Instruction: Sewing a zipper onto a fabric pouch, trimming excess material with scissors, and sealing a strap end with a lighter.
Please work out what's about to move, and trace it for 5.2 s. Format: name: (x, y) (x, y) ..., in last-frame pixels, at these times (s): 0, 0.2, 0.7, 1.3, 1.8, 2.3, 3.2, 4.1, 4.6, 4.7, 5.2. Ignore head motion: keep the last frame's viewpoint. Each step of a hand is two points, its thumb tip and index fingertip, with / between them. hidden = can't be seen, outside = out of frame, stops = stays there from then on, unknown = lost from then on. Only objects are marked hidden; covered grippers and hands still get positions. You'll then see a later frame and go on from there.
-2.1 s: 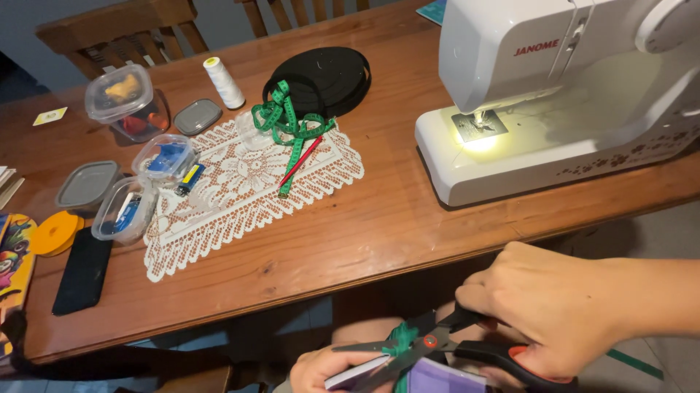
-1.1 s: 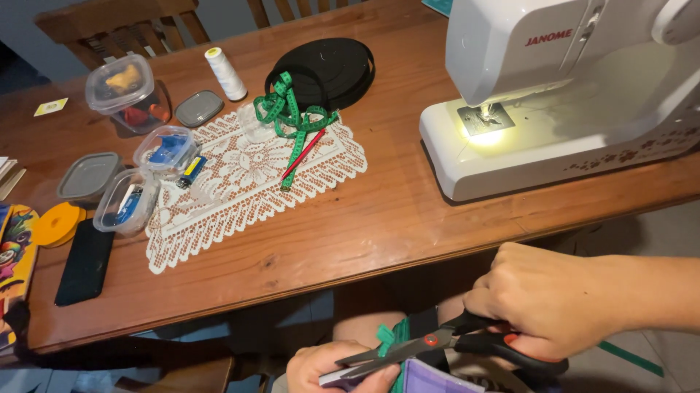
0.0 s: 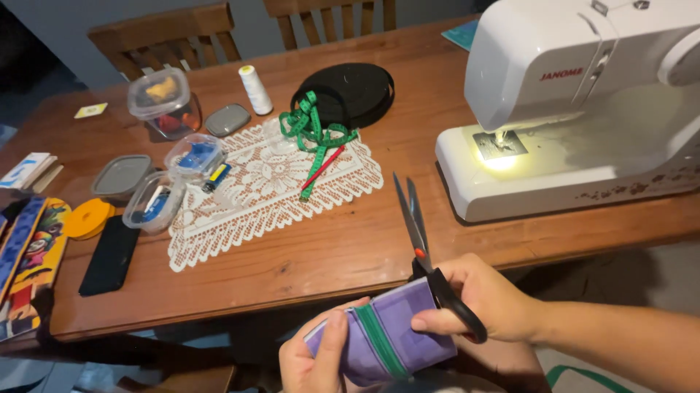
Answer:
black and red scissors: (421, 254) (417, 231) (424, 129) (392, 21) (328, 180) (320, 203) (385, 362) stops
purple and teal fabric panel with green zipper: (380, 336) (371, 323) (376, 267) (380, 211) (349, 223) (336, 232) (342, 224) (341, 229) stops
left hand: (343, 313)/(370, 305) (333, 312)/(357, 295) (395, 310)/(390, 301) (393, 308)/(392, 294) (343, 234)/(336, 228) (307, 342)/(310, 350) (333, 371)/(334, 381) (340, 369)/(339, 388) (340, 369)/(343, 391) (340, 368)/(344, 391) (337, 364)/(339, 388)
right hand: (411, 326)/(427, 318) (403, 303)/(424, 297) (382, 205)/(409, 207) (367, 61)/(378, 61) (341, 197)/(340, 176) (332, 221)/(337, 199) outside/(430, 363) outside/(432, 370) outside/(418, 370) outside/(416, 373) outside/(425, 373)

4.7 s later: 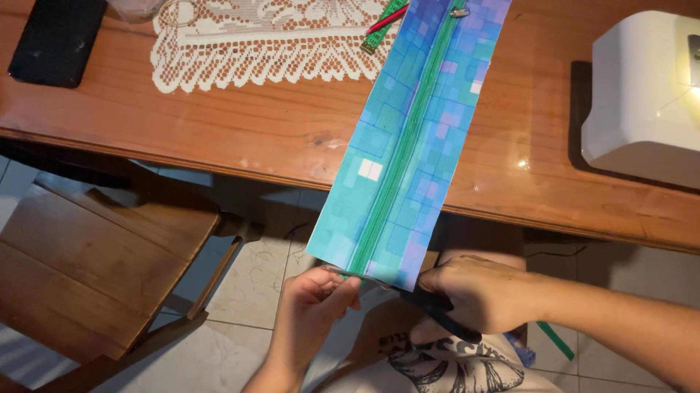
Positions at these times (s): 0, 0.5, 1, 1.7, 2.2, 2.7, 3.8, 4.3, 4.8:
black and red scissors: (407, 294) (406, 290) (404, 291) (404, 292) (402, 295) (401, 297) (442, 329) (681, 227) (690, 165)
purple and teal fabric panel with green zipper: (415, 120) (412, 119) (412, 121) (410, 121) (410, 121) (409, 122) (414, 104) (474, 121) (485, 132)
left hand: (357, 281)/(355, 305) (355, 277)/(352, 303) (360, 281)/(356, 305) (357, 283)/(353, 309) (357, 285)/(356, 310) (359, 288)/(356, 313) (289, 240)/(291, 210) (478, 255)/(487, 245) (521, 198)/(517, 193)
right hand: (418, 338)/(443, 314) (415, 330)/(452, 315) (407, 328)/(451, 305) (401, 328)/(437, 307) (398, 329)/(417, 301) (398, 326)/(383, 302) (467, 333)/(486, 329) (620, 304)/(607, 246) (620, 228)/(654, 235)

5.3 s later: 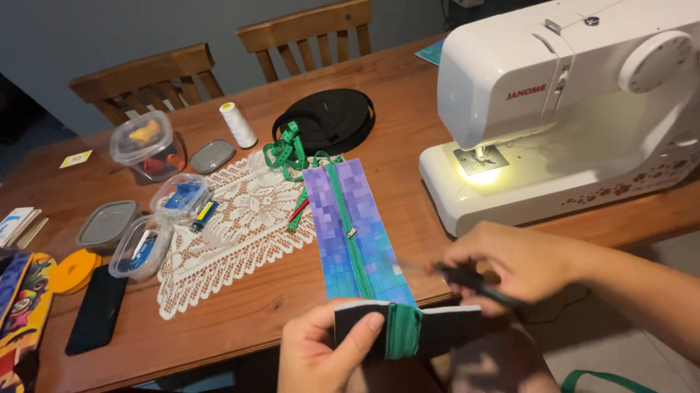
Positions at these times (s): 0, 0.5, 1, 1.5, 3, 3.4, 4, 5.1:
black and red scissors: (448, 273) (424, 316) (421, 316) (420, 312) (436, 260) (358, 307) (332, 290) (356, 269)
purple and teal fabric panel with green zipper: (358, 260) (359, 257) (360, 258) (360, 257) (360, 267) (318, 287) (299, 271) (319, 268)
left hand: (378, 321)/(379, 310) (392, 335)/(388, 325) (392, 331)/(390, 325) (368, 336)/(360, 325) (326, 338)/(343, 344) (97, 387)/outside (121, 263)/(134, 275) (243, 368)/(240, 373)
right hand: (460, 309)/(462, 294) (500, 317)/(485, 302) (495, 320)/(492, 300) (489, 317)/(490, 302) (459, 301)/(465, 290) (378, 337)/(368, 284) (378, 293)/(360, 265) (375, 282)/(380, 258)

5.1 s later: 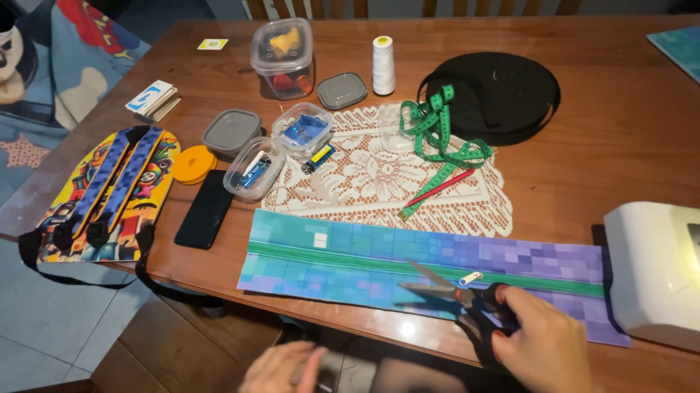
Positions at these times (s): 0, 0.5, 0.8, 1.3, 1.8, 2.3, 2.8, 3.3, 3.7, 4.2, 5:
black and red scissors: (464, 296) (425, 199) (388, 163) (384, 125) (374, 140) (436, 210) (457, 238) (490, 217) (581, 205) (521, 207) (509, 206)
purple and teal fabric panel with green zipper: (421, 273) (405, 273) (411, 263) stops
roll of black webbing strap: (490, 95) (490, 95) (490, 95) (490, 95) (490, 95) (490, 95) (502, 90) (511, 88) (562, 85) (534, 87) (532, 87)
green measuring tape: (440, 133) (440, 133) (440, 133) (435, 91) (430, 95) (457, 153) stops
left hand: (322, 350)/(316, 350) (437, 298)/(422, 251) (440, 306)/(428, 251) (451, 295)/(443, 240) (451, 288)/(442, 236) (367, 239)/(359, 237) (509, 86)/(459, 96) (458, 66)/(457, 69) (476, 209)/(471, 226) (456, 229)/(455, 228) (468, 240)/(459, 206)
right hand: (482, 322)/(500, 299) (449, 218)/(445, 191) (424, 171)/(415, 151) (417, 133)/(411, 115) (405, 151)/(402, 132) (462, 247)/(477, 220) (493, 269)/(500, 247) (514, 253)/(520, 238) (514, 239)/(528, 222) (481, 233)/(503, 225) (480, 235)/(499, 224)

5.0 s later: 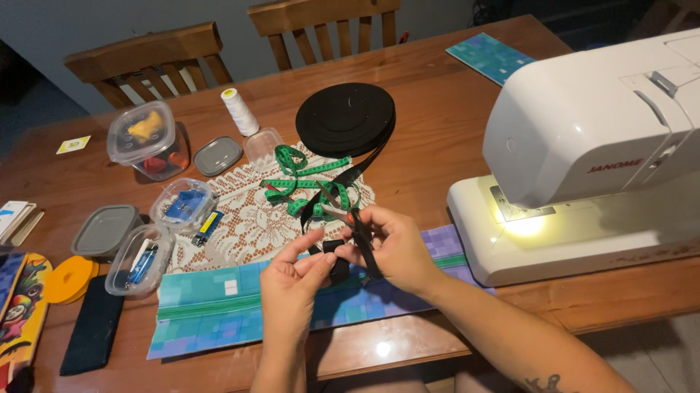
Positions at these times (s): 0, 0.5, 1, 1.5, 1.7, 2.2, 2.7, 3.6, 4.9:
black and red scissors: (352, 219) (352, 220) (345, 220) (363, 234) (370, 319) (339, 320) (340, 319) (359, 327) (383, 312)
left hand: (335, 258)/(324, 231) (339, 263)/(335, 257) (330, 259)/(331, 254) (317, 274)/(306, 275) (294, 275)/(285, 280) (305, 296)/(300, 300) (291, 294)/(284, 269) (317, 291)/(341, 295) (342, 284)/(352, 319)
right hand: (338, 251)/(351, 236) (341, 250)/(343, 240) (335, 261)/(337, 243) (347, 272)/(357, 256) (374, 368)/(385, 371) (340, 368)/(354, 373) (344, 371)/(373, 375) (379, 380)/(405, 385) (410, 358)/(427, 371)

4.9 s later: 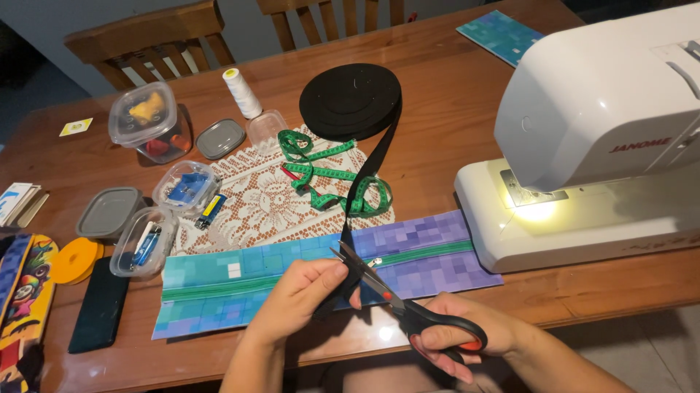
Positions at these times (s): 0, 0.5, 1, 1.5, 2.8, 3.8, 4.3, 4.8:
black and red scissors: (389, 297) (387, 294) (397, 274) (387, 341) (376, 314) (376, 302) (425, 277) (417, 270)
short piece of black webbing: hidden hidden (357, 299) hidden hidden (340, 336) hidden hidden
left hand: (348, 267)/(358, 303) (367, 287)/(368, 317) (369, 288)/(374, 309) (346, 328)/(362, 328) (342, 309)/(361, 316) (351, 299)/(365, 314) (347, 229)/(340, 238) (309, 101)/(322, 104)
right hand: (417, 343)/(433, 356) (442, 318)/(427, 360) (397, 328)/(416, 329) (394, 317)/(379, 308) (406, 363)/(440, 341) (403, 342)/(438, 328) (422, 322)/(448, 314) (418, 307)/(442, 298)

